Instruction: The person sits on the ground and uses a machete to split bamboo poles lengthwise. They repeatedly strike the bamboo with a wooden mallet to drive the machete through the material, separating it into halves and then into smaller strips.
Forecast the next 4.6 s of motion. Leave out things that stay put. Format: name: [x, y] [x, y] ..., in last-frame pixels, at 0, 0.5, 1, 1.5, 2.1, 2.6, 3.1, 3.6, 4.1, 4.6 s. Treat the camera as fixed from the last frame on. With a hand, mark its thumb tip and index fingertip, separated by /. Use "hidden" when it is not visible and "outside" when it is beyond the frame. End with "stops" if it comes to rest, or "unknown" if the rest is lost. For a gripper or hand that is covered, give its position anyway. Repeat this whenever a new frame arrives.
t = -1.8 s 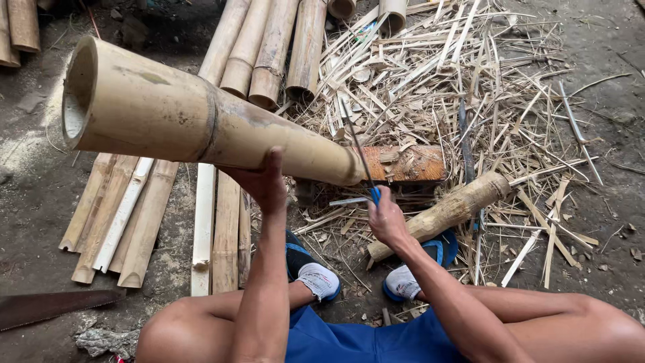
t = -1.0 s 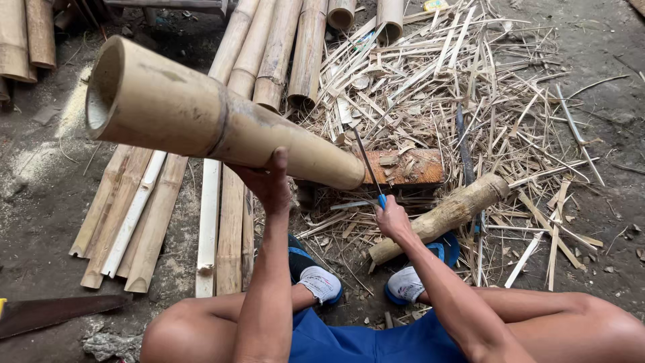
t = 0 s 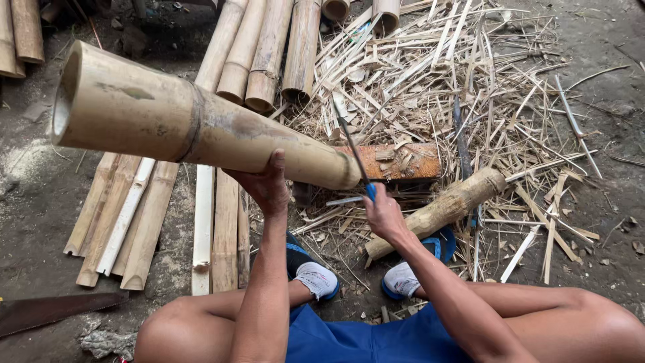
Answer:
thick hollow bamboo pole: [224, 133] [231, 137] [209, 151] [363, 151] [367, 113] [249, 108] [241, 95] [272, 86] [269, 86] [283, 89]
blue-handled machete: [358, 159] [354, 160] [368, 174] [381, 122] [404, 129] [359, 138] [365, 132] [356, 135] [362, 140] [352, 134]
left hand: [280, 157]/[215, 146] [284, 168]/[236, 148] [273, 175]/[236, 157] [294, 164]/[325, 147] [384, 160]/[325, 94] [290, 140]/[209, 112] [289, 123]/[209, 112] [320, 115]/[234, 98] [318, 107]/[230, 101] [329, 109]/[242, 103]
right hand: [367, 201]/[374, 192] [367, 199]/[375, 193] [377, 209]/[385, 210] [393, 203]/[391, 190] [400, 166]/[403, 156] [374, 191]/[382, 173] [374, 176]/[380, 169] [371, 173]/[377, 170] [369, 174]/[378, 170] [361, 164]/[369, 161]

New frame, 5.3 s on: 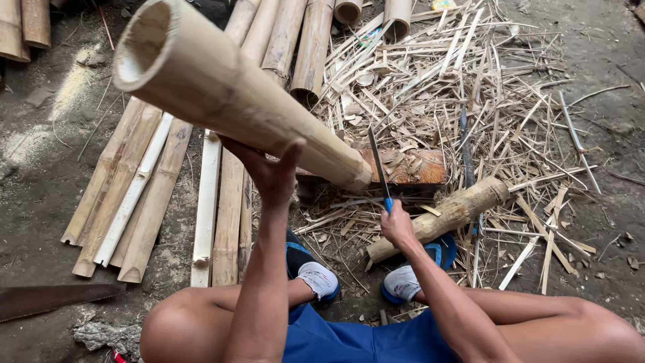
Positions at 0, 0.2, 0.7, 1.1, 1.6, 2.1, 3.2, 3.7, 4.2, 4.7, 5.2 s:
thick hollow bamboo pole: [254, 109] [253, 121] [251, 128] [269, 133] [245, 132] [234, 131] [253, 136] [248, 138] [240, 136] [235, 148] [235, 141]
blue-handled machete: [381, 173] [347, 169] [343, 166] [355, 155] [364, 177] [333, 160] [325, 150] [374, 172] [346, 165] [348, 161] [323, 149]
left hand: [298, 142]/[219, 119] [297, 140]/[210, 143] [289, 155]/[210, 141] [303, 168]/[244, 137] [282, 168]/[223, 141] [274, 155]/[202, 148] [286, 164]/[230, 139] [280, 165]/[228, 138] [274, 165]/[198, 147] [267, 159]/[194, 157] [271, 153]/[189, 162]
right hand: [383, 210]/[391, 203] [362, 210]/[366, 195] [362, 203]/[367, 196] [372, 204]/[379, 198] [374, 217]/[379, 215] [352, 199]/[355, 186] [363, 206]/[367, 197] [381, 209]/[388, 202] [359, 203]/[363, 189] [360, 204]/[367, 195] [356, 199]/[360, 190]

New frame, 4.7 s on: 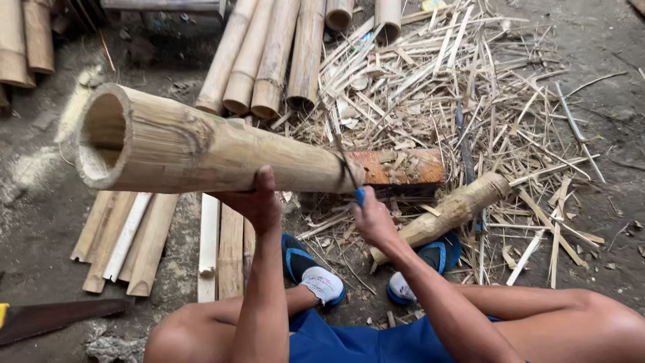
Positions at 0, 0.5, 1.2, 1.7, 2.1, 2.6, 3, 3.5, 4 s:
thick hollow bamboo pole: [232, 157] [232, 151] [233, 151] [221, 151] [243, 156] [233, 162] [233, 157] [248, 148] [242, 163]
blue-handled machete: [347, 166] [320, 155] [354, 161] [369, 182] [334, 170] [336, 174] [353, 177] [383, 183] [379, 177]
left hand: [264, 167]/[193, 168] [267, 161]/[188, 173] [269, 164]/[192, 173] [247, 174]/[185, 167] [277, 175]/[213, 167] [262, 176]/[201, 175] [264, 168]/[194, 177] [261, 176]/[205, 158] [268, 182]/[208, 173]
right hand: [360, 209]/[366, 199] [355, 204]/[359, 194] [362, 204]/[369, 197] [379, 223]/[387, 216] [352, 215]/[358, 200] [359, 213]/[364, 204] [368, 218]/[373, 208] [387, 221]/[395, 210] [382, 207]/[388, 203]

